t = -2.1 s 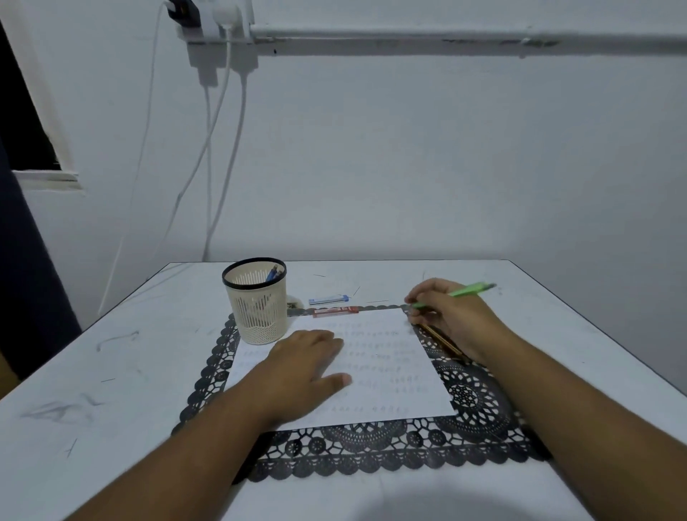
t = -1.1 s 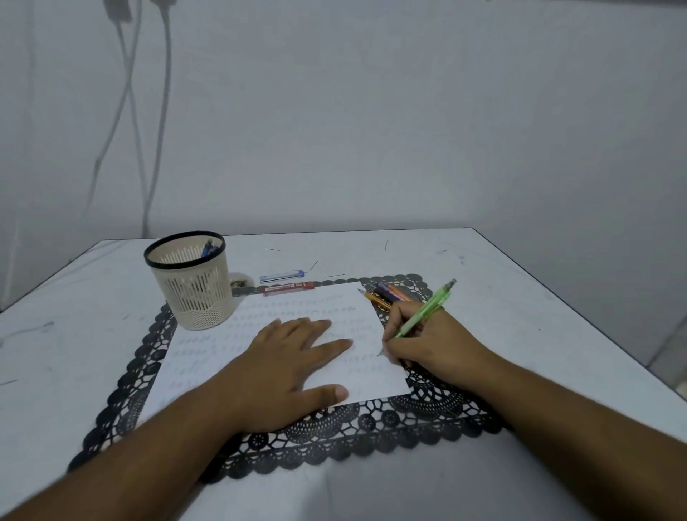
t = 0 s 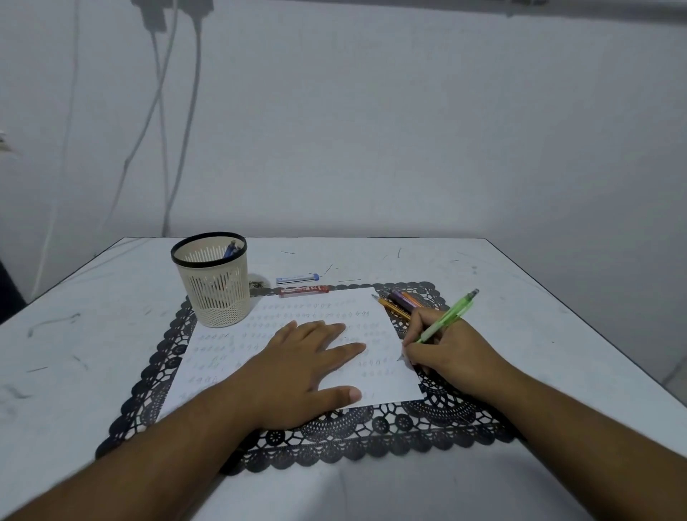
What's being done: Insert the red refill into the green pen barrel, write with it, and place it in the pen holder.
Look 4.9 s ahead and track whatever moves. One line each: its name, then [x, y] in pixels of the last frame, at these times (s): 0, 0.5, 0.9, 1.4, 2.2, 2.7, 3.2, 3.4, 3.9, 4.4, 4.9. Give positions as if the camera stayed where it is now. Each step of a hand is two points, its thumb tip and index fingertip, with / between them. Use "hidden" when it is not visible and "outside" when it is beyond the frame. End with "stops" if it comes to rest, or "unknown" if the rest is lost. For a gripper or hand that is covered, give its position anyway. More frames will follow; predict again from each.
green mechanical pen: [442, 321] [441, 320] [446, 320] [441, 325] [445, 324] [447, 325] [445, 328] [444, 332] [450, 327] [462, 301] [374, 243]
left hand: [357, 388]/[366, 337] [357, 388]/[366, 337] [358, 387]/[366, 337] [357, 388]/[366, 337] [357, 387]/[365, 338] [356, 388]/[365, 338] [356, 388]/[365, 338] [358, 389]/[366, 338] [358, 388]/[366, 338] [355, 375]/[359, 325] [241, 263]/[169, 213]
right hand: [408, 354]/[416, 352] [407, 355]/[413, 352] [409, 353]/[417, 351] [406, 359]/[414, 356] [411, 360]/[418, 356] [412, 358]/[420, 356] [409, 365]/[417, 362] [407, 369]/[417, 365] [414, 365]/[426, 361] [416, 326]/[423, 324] [354, 255]/[363, 241]

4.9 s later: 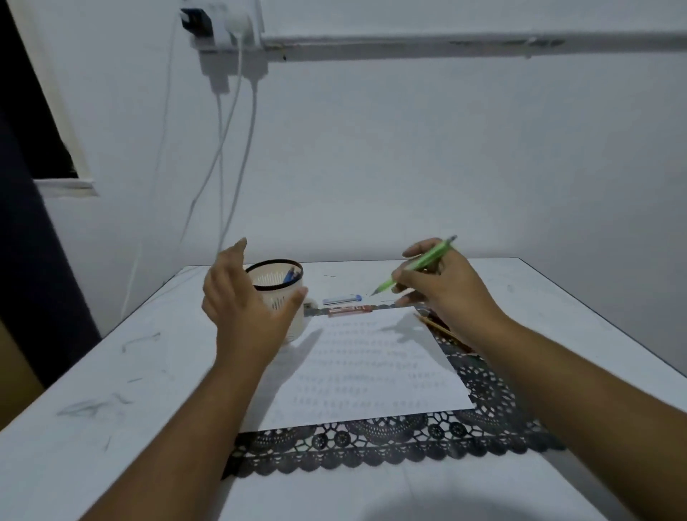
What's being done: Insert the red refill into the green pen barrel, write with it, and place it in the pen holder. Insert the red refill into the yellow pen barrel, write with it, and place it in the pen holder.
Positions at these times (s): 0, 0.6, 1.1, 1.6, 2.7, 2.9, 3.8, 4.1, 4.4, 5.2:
green mechanical pen: [416, 264] [278, 246] [281, 258] [284, 269] stops
yellow mechanical pen: [439, 328] [439, 328] [439, 328] [439, 328] [439, 328] [441, 334] [371, 351] [343, 357] [340, 361] [334, 361]
left hand: [300, 284]/[243, 243] [295, 307]/[232, 258] [293, 307]/[234, 260] [290, 288]/[291, 289] [341, 347]/[324, 364] [345, 348]/[324, 364] [351, 346]/[347, 334] [326, 351]/[332, 354] [345, 356]/[346, 353] [332, 353]/[337, 353]
right hand: [399, 275]/[406, 262] [272, 245]/[279, 228] [274, 263]/[283, 273] [334, 288]/[356, 302] [438, 338]/[452, 321] [431, 343]/[441, 322] [348, 353]/[351, 350] [389, 351]/[390, 348] [376, 351]/[380, 353] [375, 345]/[377, 347]

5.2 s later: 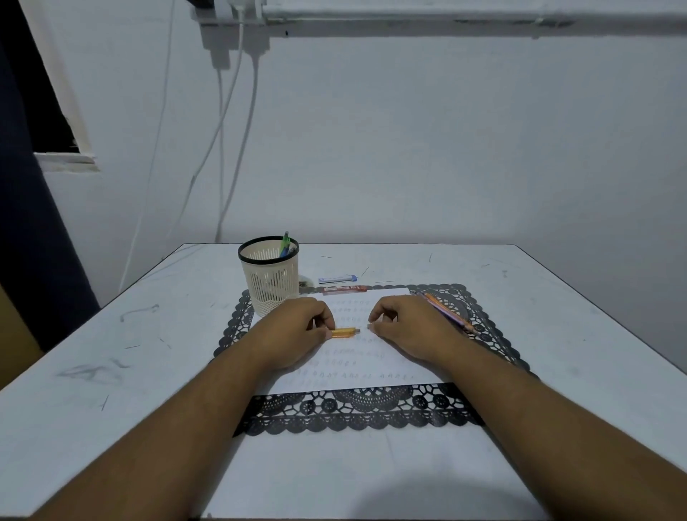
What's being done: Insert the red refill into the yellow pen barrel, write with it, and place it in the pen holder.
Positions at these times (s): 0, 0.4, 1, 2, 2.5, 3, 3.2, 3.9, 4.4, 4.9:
yellow mechanical pen: [330, 334] [333, 325] [332, 325] [344, 338] [356, 336] [350, 337] stops
clear refill case with blue cap: [338, 279] [338, 279] [338, 279] [338, 279] [338, 280] [349, 261] [340, 294] [338, 291] [336, 289] [331, 286]
left hand: [329, 328]/[333, 328] [328, 320]/[334, 325] [331, 319]/[336, 324] [332, 334]/[340, 335] [347, 336]/[350, 330] [347, 315]/[350, 295] [341, 304]/[340, 269] [339, 296]/[339, 285] [334, 292]/[335, 281] [341, 289]/[338, 275]
right hand: [371, 322]/[373, 325] [374, 313]/[372, 317] [373, 314]/[375, 320] [379, 280]/[378, 285] [356, 279]/[353, 277] [363, 258]/[364, 260] [356, 289]/[357, 291] [355, 289]/[350, 290] [354, 289]/[350, 292] [347, 298]/[342, 297]

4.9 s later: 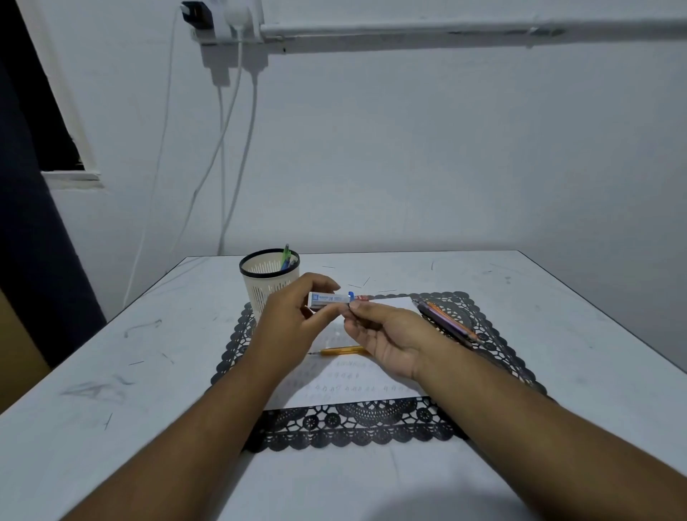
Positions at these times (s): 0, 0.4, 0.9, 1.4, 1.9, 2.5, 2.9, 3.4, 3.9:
clear refill case with blue cap: [331, 300] [327, 303] [328, 306] [327, 306] [330, 308] [335, 312] [340, 308] [337, 307] [355, 297]
thin refill lead: hidden hidden hidden hidden [351, 298] [358, 287] [370, 280] hidden hidden
left hand: [341, 302]/[338, 289] [338, 310]/[335, 298] [337, 311]/[334, 297] [335, 311]/[331, 295] [338, 312]/[334, 300] [343, 321]/[341, 306] [336, 308]/[345, 301] [333, 303]/[337, 283] [355, 300]/[363, 290]
right hand: [347, 311]/[343, 310] [352, 306]/[350, 306] [354, 297]/[357, 300] [361, 295]/[361, 299] [357, 293]/[361, 289] [368, 277]/[373, 274] [386, 269]/[388, 268] [388, 277]/[389, 272] [405, 270]/[404, 270]

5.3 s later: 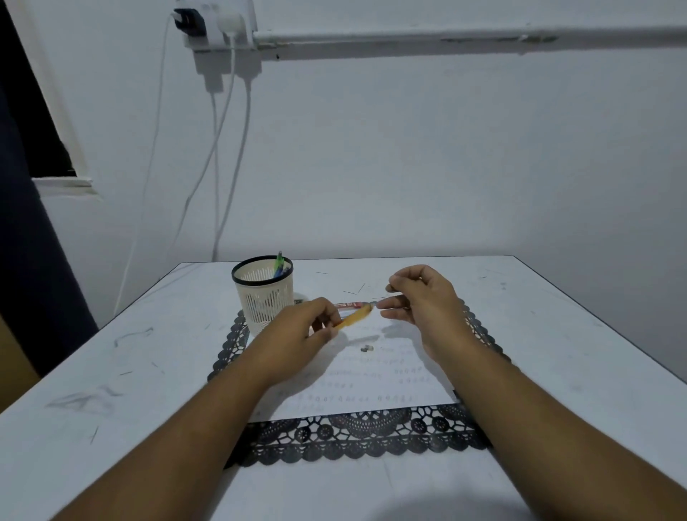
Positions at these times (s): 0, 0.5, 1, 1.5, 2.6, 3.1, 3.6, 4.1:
right hand: [392, 282]/[393, 280] [384, 274]/[388, 273] [391, 268]/[393, 269] [386, 270]/[388, 272] [381, 277]/[383, 266] [381, 275]/[385, 264] [373, 285]/[367, 290] [363, 345]/[360, 345]

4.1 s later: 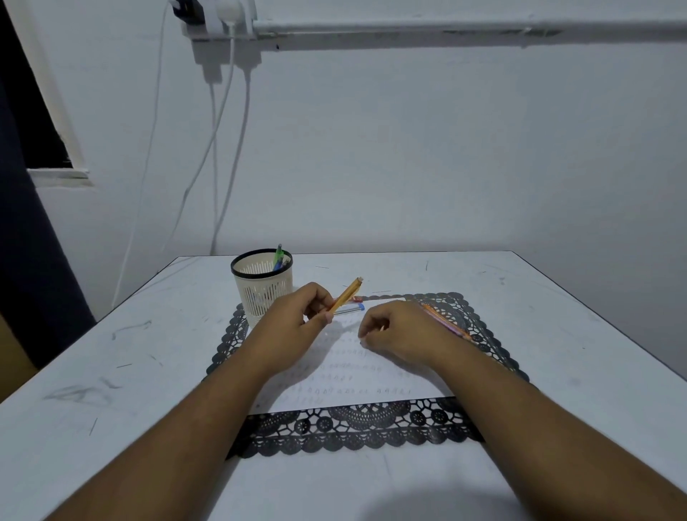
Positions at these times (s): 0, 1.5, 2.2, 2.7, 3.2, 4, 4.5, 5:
yellow mechanical pen: [337, 304] [339, 309] [331, 311] [334, 309] [336, 311] [342, 310] [366, 300] [373, 298]
small clear pen cap: [370, 341] [370, 341] [349, 373] [367, 299] [365, 295] [373, 298] hidden hidden
left hand: [332, 312]/[335, 309] [330, 316]/[334, 314] [323, 318]/[326, 315] [324, 316]/[328, 314] [327, 315]/[332, 312] [331, 313]/[336, 310] [350, 327]/[354, 323] [354, 329]/[354, 329]
right hand: [363, 337]/[360, 338] [370, 286]/[367, 289] [350, 372]/[354, 367] [374, 297]/[371, 301] [370, 294]/[371, 293] [372, 278]/[375, 311] [382, 261]/[366, 261] [403, 254]/[394, 283]

